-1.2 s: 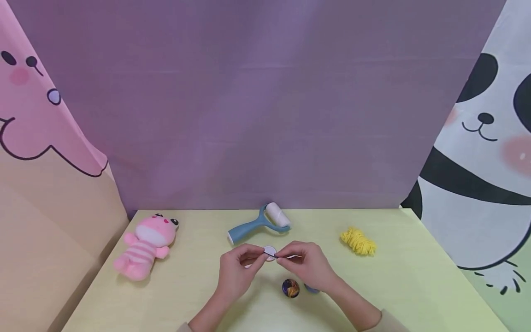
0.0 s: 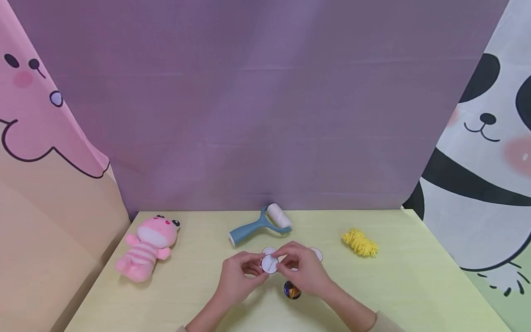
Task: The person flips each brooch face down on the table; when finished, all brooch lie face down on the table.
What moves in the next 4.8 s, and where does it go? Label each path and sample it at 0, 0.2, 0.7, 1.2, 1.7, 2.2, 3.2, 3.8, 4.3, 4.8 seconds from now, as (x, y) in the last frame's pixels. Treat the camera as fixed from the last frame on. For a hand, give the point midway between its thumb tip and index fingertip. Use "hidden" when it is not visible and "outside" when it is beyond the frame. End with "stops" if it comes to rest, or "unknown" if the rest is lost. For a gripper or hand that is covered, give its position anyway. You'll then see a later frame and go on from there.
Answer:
dark blue round brooch: (270, 265) (268, 267) (268, 276) (267, 282) (267, 284) (267, 285) hidden hidden hidden (269, 286)
orange and navy round brooch: (292, 290) (292, 290) hidden hidden hidden hidden (292, 289) (292, 289) (289, 276) (289, 261)
left hand: (278, 261) (278, 264) (277, 274) (276, 279) (277, 281) (276, 280) (302, 280) (301, 283) (296, 271) (296, 256)
right hand: (283, 258) (281, 264) (280, 274) (279, 277) (279, 279) (282, 276) (305, 275) (303, 286) (302, 273) (302, 260)

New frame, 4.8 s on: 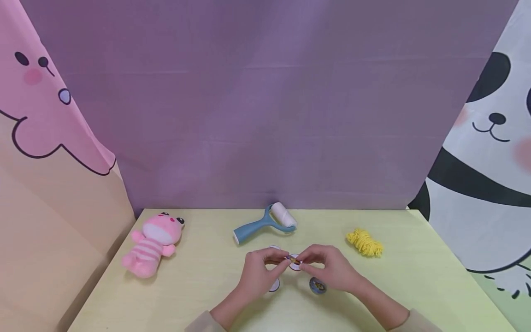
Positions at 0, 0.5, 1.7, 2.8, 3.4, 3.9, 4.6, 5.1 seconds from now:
orange and navy round brooch: (294, 260) (294, 260) (294, 269) (293, 283) (294, 285) (294, 284) hidden hidden
left hand: (300, 255) (297, 252) (299, 266) (300, 281) (300, 282) (306, 276) (319, 277) (322, 281)
right hand: (306, 260) (308, 256) (306, 263) (303, 282) (304, 283) (313, 272) (331, 273) (329, 281)

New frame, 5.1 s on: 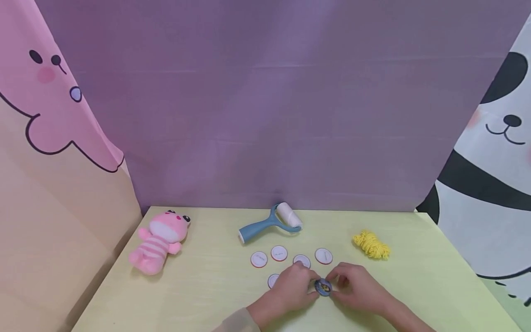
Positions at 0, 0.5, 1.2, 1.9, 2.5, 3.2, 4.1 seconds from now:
gray-blue round brooch: (323, 287) (325, 288) (325, 279) (326, 273) (328, 269) (327, 277) (327, 285)
left hand: (328, 282) (330, 282) (328, 271) (329, 265) (332, 263) (334, 272) (334, 281)
right hand: (335, 283) (334, 285) (336, 277) (340, 269) (341, 264) (336, 274) (336, 284)

